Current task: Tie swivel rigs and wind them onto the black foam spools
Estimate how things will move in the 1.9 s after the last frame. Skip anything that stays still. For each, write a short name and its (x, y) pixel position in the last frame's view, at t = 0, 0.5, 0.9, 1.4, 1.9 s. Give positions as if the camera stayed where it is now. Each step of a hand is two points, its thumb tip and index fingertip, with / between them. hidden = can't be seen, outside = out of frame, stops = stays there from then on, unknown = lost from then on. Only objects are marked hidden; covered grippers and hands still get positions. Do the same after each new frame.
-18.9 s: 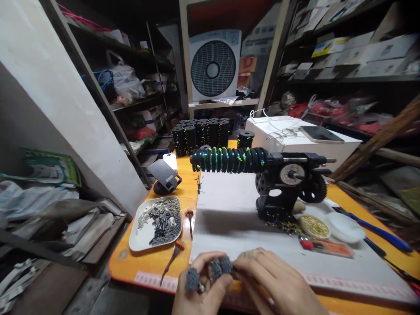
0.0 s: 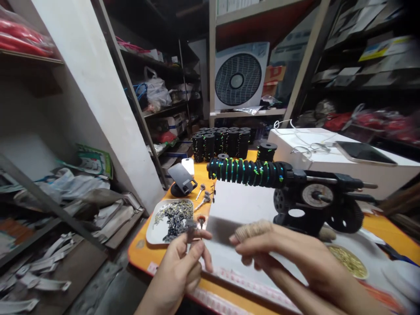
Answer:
gray bunch of rig beads: (190, 227) (168, 234) (148, 240) (122, 247) (157, 229)
right hand: (258, 257)/(237, 256) (212, 243)/(192, 238) (191, 268)/(183, 277) (211, 237)/(203, 244) (209, 240)/(203, 243)

